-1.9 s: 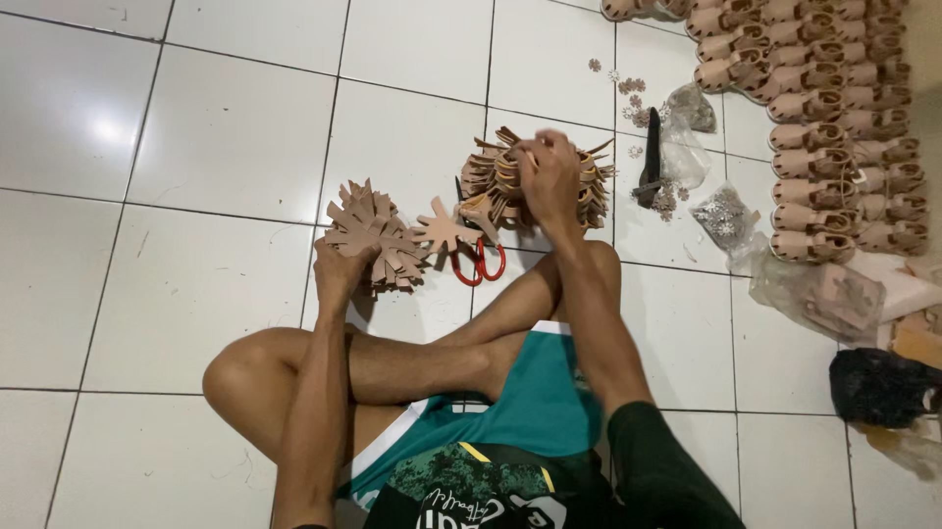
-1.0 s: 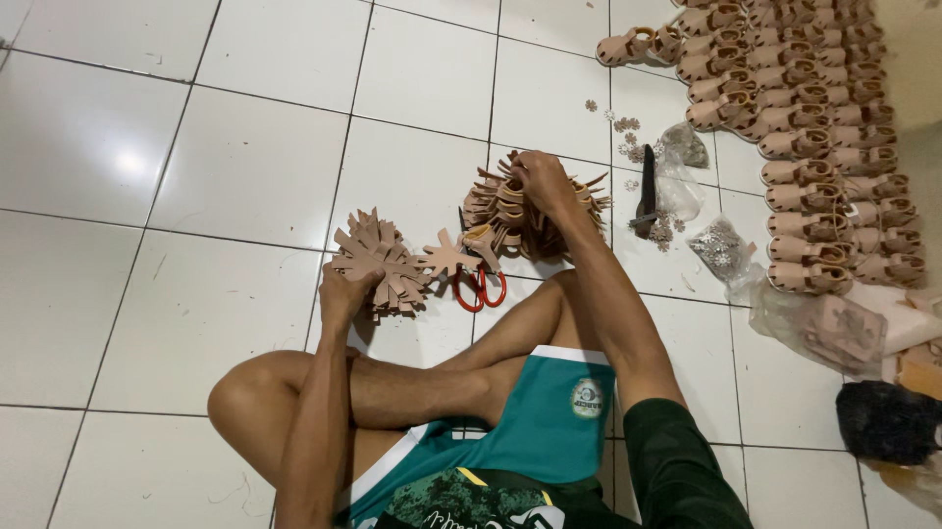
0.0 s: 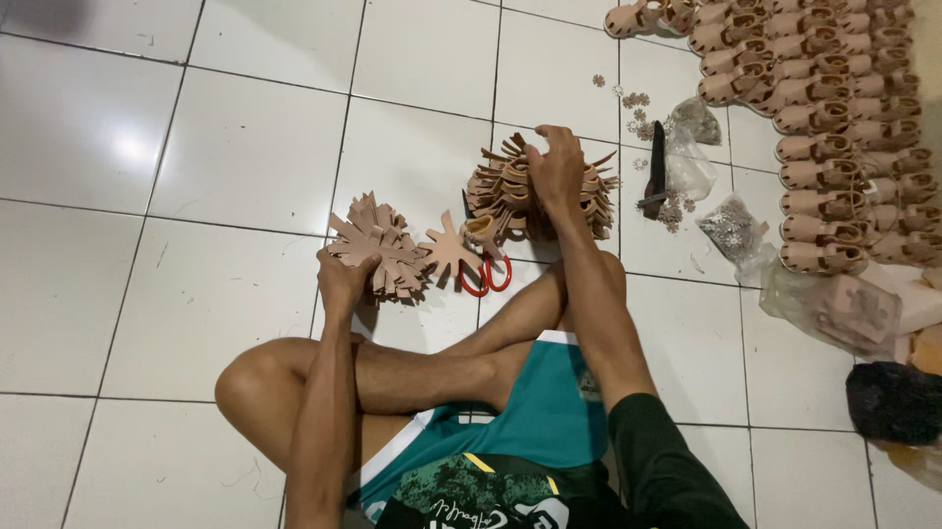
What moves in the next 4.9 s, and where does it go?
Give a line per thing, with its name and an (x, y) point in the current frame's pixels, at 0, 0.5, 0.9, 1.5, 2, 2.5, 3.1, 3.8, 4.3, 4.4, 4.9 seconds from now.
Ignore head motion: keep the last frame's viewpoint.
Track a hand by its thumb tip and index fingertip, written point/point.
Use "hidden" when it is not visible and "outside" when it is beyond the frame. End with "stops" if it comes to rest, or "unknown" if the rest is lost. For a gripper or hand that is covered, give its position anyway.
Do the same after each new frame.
stack of flat tan leather cutouts: (378, 248) (379, 249) (379, 249) (367, 246) (367, 246) (367, 246) (367, 246) (378, 256) (375, 259) (372, 252) (427, 195)
single tan sandal upper with looped strap: (459, 245) (459, 245) (459, 245) (474, 228) (430, 240) (427, 242) (438, 239) (455, 255) (453, 252) (453, 252) (467, 302)
left hand: (381, 250)/(337, 247) (385, 251)/(341, 248) (383, 253)/(339, 251) (372, 235)/(335, 214) (418, 265)/(419, 264) (418, 272)/(403, 247) (419, 268)/(419, 254) (376, 262)/(359, 250) (379, 262)/(371, 250) (367, 262)/(349, 250) (408, 205)/(401, 199)
right hand: (524, 146)/(533, 136) (533, 137)/(535, 138) (526, 162)/(538, 159) (493, 275)/(498, 263) (442, 292)/(451, 282) (441, 293)/(450, 282) (441, 294)/(451, 284) (470, 275)/(476, 270) (398, 270)/(397, 257) (419, 277)/(424, 259) (493, 329)/(498, 319)

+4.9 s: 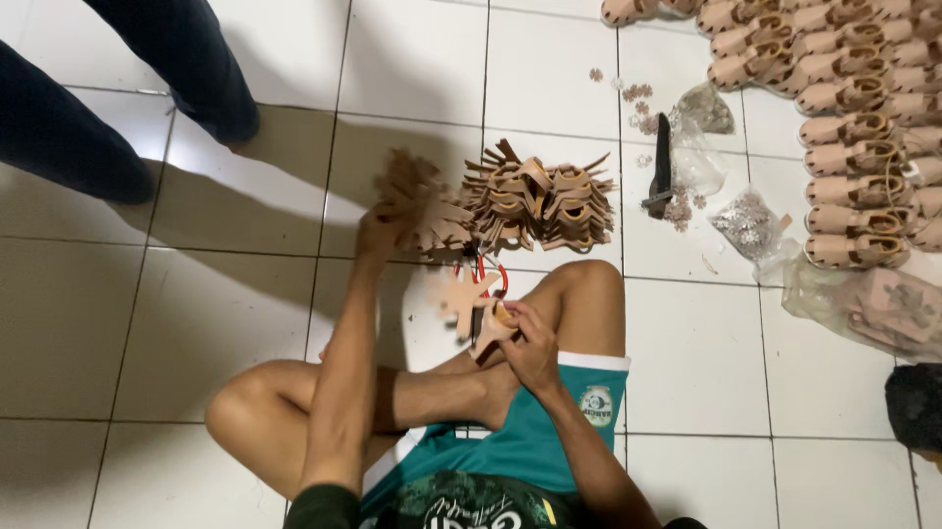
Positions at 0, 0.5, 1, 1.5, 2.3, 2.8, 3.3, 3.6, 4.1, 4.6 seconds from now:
single tan sandal upper with looped strap: (471, 306) (438, 272) (411, 264) (410, 273) (412, 274) (431, 268) (454, 271) (442, 275) (434, 278) (428, 279)
left hand: (409, 209)/(404, 203) (425, 319)/(428, 300) (423, 302)/(420, 284) (438, 309)/(431, 289) (432, 307)/(436, 301) (419, 286)/(419, 279) (439, 298)/(440, 283) (447, 309)/(441, 293) (429, 301)/(424, 290) (430, 300)/(423, 284)
right hand: (501, 330)/(506, 321) (449, 314)/(453, 295) (456, 293)/(454, 283) (455, 293)/(457, 282) (449, 296)/(443, 279) (465, 282)/(461, 274) (463, 301)/(469, 280) (453, 305)/(454, 288) (442, 305)/(444, 285) (438, 303)/(437, 283)

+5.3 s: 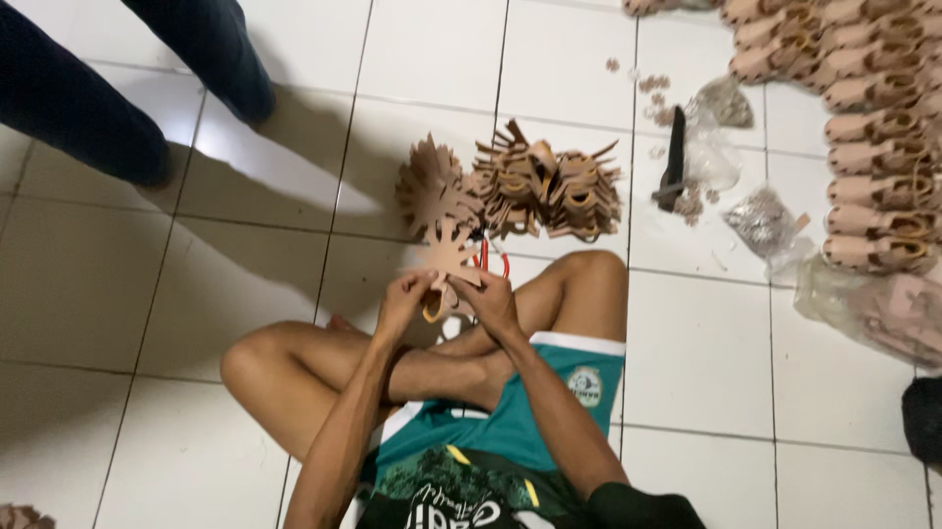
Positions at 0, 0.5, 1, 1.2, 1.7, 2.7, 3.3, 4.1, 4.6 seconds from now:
single tan sandal upper with looped strap: (446, 264) (441, 262) (410, 300) (382, 296) (348, 316) (343, 327) (380, 289) (397, 315) (424, 315)
left hand: (437, 267)/(446, 275) (431, 266)/(436, 280) (399, 283)/(409, 284) (348, 301)/(379, 284) (314, 320)/(325, 303) (339, 346)/(335, 340) (398, 335)/(393, 331) (415, 361)/(409, 356) (442, 365)/(435, 366)
right hand: (452, 282)/(454, 272) (445, 278)/(446, 269) (416, 283)/(418, 282) (395, 275)/(396, 274) (392, 233)/(380, 239) (372, 334)/(360, 316) (438, 285)/(421, 278) (457, 301)/(444, 289) (464, 307)/(457, 303)

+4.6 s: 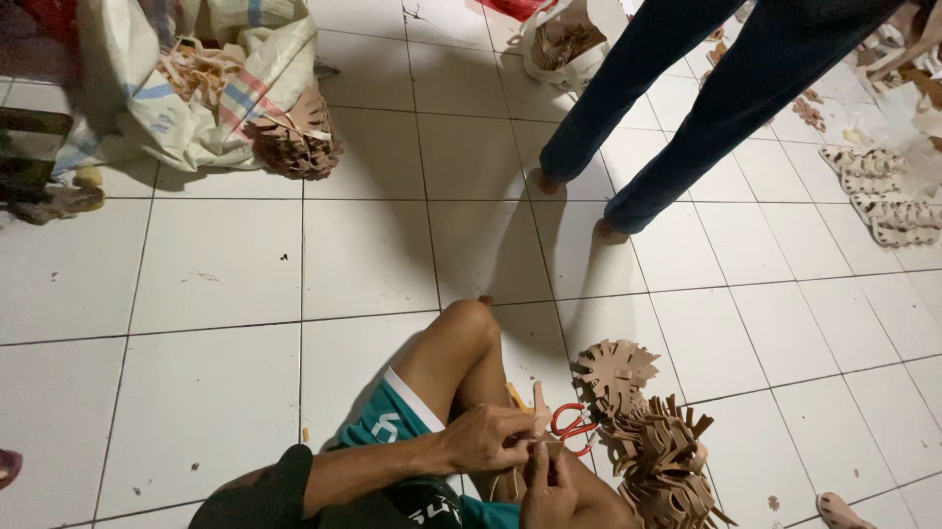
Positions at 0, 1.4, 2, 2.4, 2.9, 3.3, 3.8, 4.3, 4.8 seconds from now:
single tan sandal upper with looped strap: (536, 414) (550, 427) (641, 491) (624, 487) (588, 493) outside outside (609, 523) (526, 389)
left hand: (523, 446)/(518, 440) (531, 444)/(541, 432) (622, 478)/(630, 471) (620, 483)/(630, 476) (583, 488)/(582, 481) (598, 525)/(593, 524) outside (624, 478)/(625, 477) (527, 383)/(528, 379)
right hand: (539, 447)/(536, 439) (543, 455)/(548, 451) (639, 515)/(634, 507) (620, 504)/(614, 498) (534, 507)/(588, 508) outside outside outside/(631, 518) (608, 460)/(582, 441)

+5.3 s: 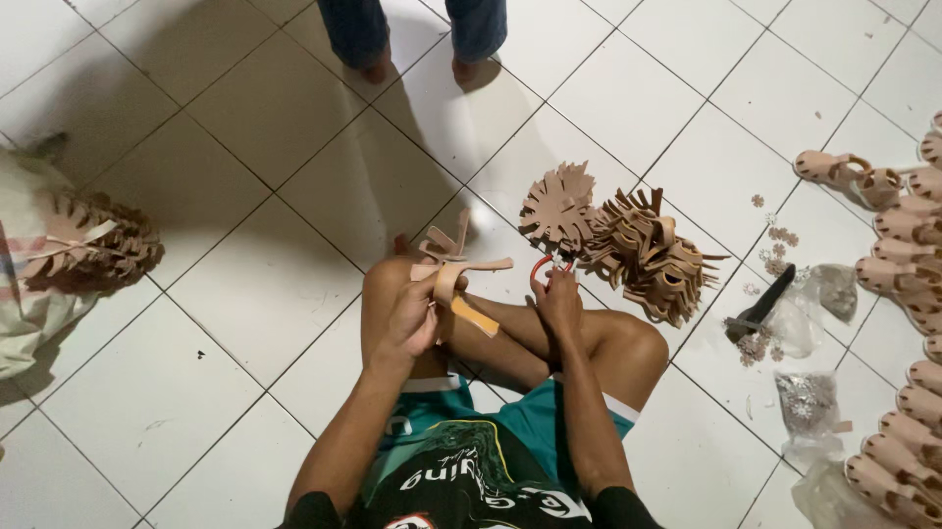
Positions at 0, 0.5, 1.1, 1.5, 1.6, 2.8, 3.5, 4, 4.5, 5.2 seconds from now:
single tan sandal upper with looped strap: (455, 275) (517, 288) (507, 341) (513, 337) (517, 346) (369, 385) (371, 409) (447, 372) (488, 328) (544, 303)
left hand: (446, 268)/(457, 266) (497, 281)/(500, 259) (492, 334)/(488, 300) (490, 340)/(490, 326) (489, 343)/(483, 337) (338, 383)/(341, 376) (336, 420)/(339, 407) (421, 360)/(418, 353) (471, 310)/(471, 310) (558, 278)/(535, 293)
right hand: (530, 275)/(546, 267) (554, 259)/(551, 231) (583, 275)/(569, 276) (562, 280)/(551, 279) (544, 286)/(536, 285) (406, 317)/(373, 342) (426, 347)/(395, 365) (518, 355)/(486, 347) (582, 320)/(569, 312) (588, 271)/(627, 200)

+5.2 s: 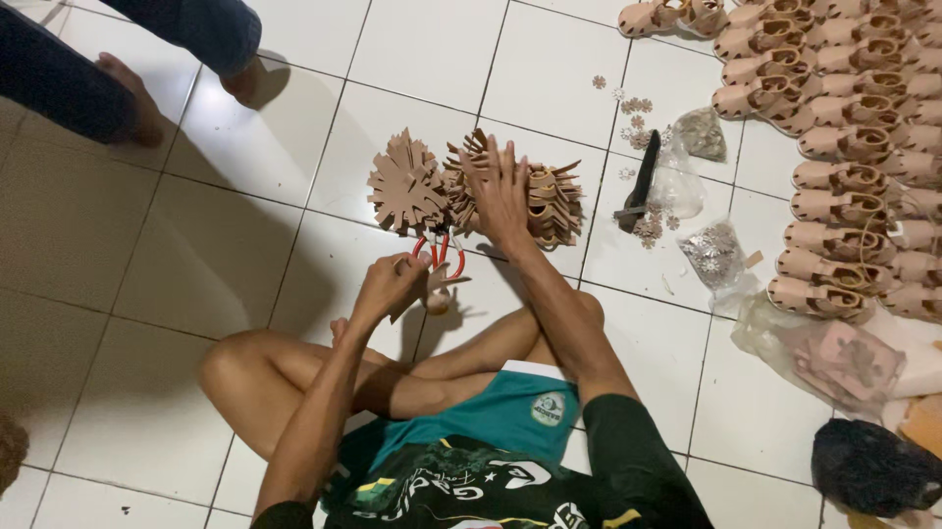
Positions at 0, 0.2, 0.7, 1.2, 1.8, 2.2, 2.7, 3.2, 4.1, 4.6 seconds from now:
single tan sandal upper with looped strap: (428, 285) (427, 315) (412, 349) (483, 273) (493, 264) (490, 276) (485, 292) (355, 355) outside hidden
large stack of tan sandal uppers: (483, 184) (483, 186) (522, 99) (643, 275) (633, 311) (619, 313) (634, 298) (638, 236) (643, 268) outside
stack of tan sandal uppers: (552, 204) (552, 204) (552, 204) (552, 204) (559, 208) (555, 209) (510, 243) (455, 247) (496, 104) hidden
left hand: (428, 256)/(418, 278) (420, 279)/(412, 301) (404, 299)/(391, 323) (515, 230)/(505, 168) (558, 217)/(595, 201) (567, 218)/(594, 186) (500, 250)/(485, 223) (391, 269)/(404, 215) (337, 309)/(301, 184) unknown
right hand: (463, 228)/(458, 143) (476, 216)/(458, 157) (541, 120)/(534, 76) (644, 285)/(640, 270) (636, 311)/(634, 289) (622, 323)/(618, 305) (629, 307)/(633, 285) (671, 250)/(650, 233) (680, 335)/(642, 326) outside

